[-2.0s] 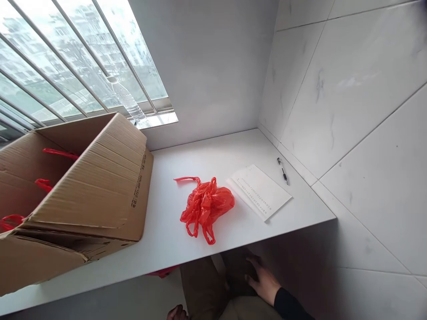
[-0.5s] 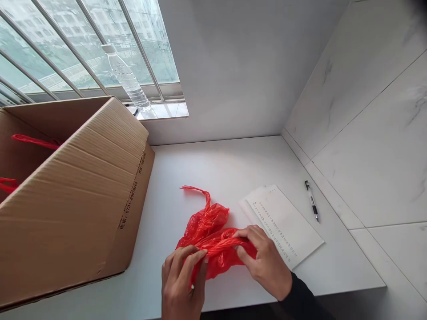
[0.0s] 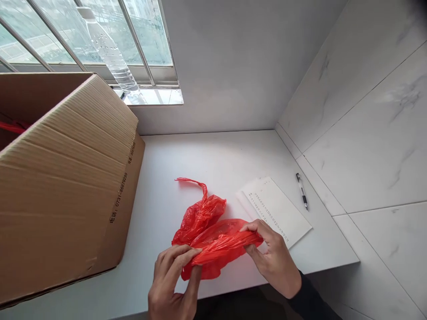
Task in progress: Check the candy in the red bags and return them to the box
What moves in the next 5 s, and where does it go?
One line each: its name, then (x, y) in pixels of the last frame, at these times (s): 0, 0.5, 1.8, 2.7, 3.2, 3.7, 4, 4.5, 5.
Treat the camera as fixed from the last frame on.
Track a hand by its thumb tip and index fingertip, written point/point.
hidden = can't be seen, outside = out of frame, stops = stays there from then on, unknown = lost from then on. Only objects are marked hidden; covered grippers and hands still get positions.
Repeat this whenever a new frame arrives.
red plastic candy bag: (219, 248) (215, 273) (218, 290) stops
red plastic candy bag: (200, 218) (200, 218) (195, 221) (190, 224) (191, 231) (204, 219) (203, 213) (208, 215) (214, 213)
left hand: (199, 262)/(203, 252) (160, 277)/(177, 248) (176, 221)/(165, 203) unknown
right hand: (242, 241)/(240, 237) (268, 256)/(248, 246) (222, 204)/(219, 192) (218, 222)/(211, 219) (212, 230)/(220, 236) (228, 217)/(230, 223) (217, 219)/(209, 218) (223, 219)/(220, 218) (227, 221)/(227, 217)

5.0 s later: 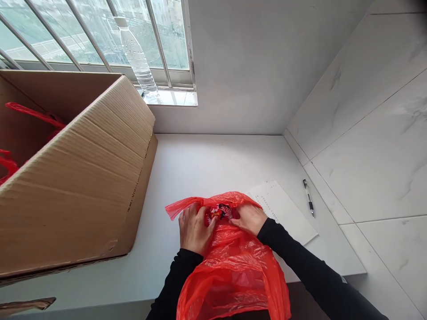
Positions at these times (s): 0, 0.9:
left hand: (213, 216)/(209, 210) (201, 219)/(195, 204)
right hand: (233, 220)/(233, 215) (233, 212)/(243, 220)

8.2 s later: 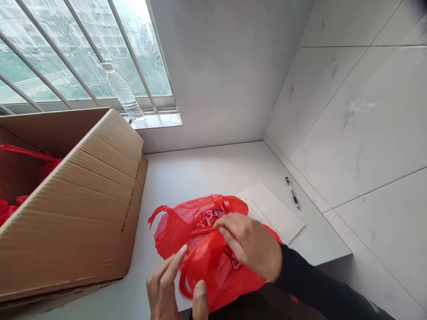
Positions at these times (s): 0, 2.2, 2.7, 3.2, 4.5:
red plastic candy bag: (223, 269) (227, 272) (234, 273) (234, 275) (239, 277)
red plastic candy bag: (197, 220) (197, 220) (197, 220) (197, 220) (208, 226)
left hand: (196, 275)/(188, 249) (206, 281)/(188, 262) (202, 281)/(189, 259) (204, 278)/(197, 263) (195, 236)/(191, 226)
right hand: (223, 232)/(215, 234) (236, 272)/(232, 269) (250, 282)/(239, 275) (251, 262)/(240, 253) (238, 221)/(236, 220)

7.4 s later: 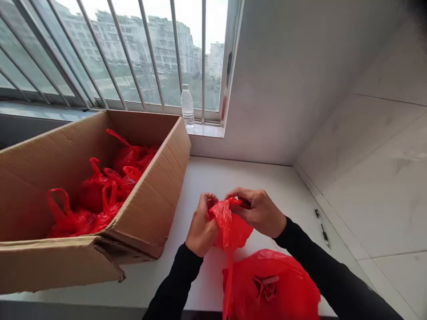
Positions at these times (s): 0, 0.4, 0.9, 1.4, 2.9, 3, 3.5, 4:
red plastic candy bag: (230, 225) (227, 221) (225, 209) (233, 205) (229, 214) (229, 218) (227, 215) (232, 230)
left hand: (233, 215)/(222, 205) (210, 202)/(212, 207) (195, 196)/(196, 195) (196, 194)/(197, 192) (226, 190)/(232, 194) (226, 191)/(231, 193) (236, 212)/(232, 205) (228, 208)/(232, 199)
right hand: (230, 206)/(225, 208) (241, 190)/(236, 188) (264, 191)/(257, 193) (278, 181)/(274, 181) (240, 198)/(235, 199) (239, 197)/(234, 199) (240, 212)/(225, 192) (233, 203)/(223, 208)

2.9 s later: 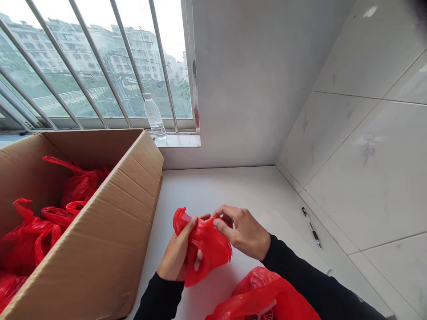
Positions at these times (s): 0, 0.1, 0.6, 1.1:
red plastic candy bag: (207, 247) (206, 254) (204, 249) (212, 266)
left hand: (200, 216)/(210, 217) (200, 218)/(209, 215) (214, 244)/(210, 233) (206, 236)/(209, 224)
right hand: (216, 224)/(212, 225) (214, 225)/(210, 228) (220, 240)/(200, 218) (210, 230)/(202, 237)

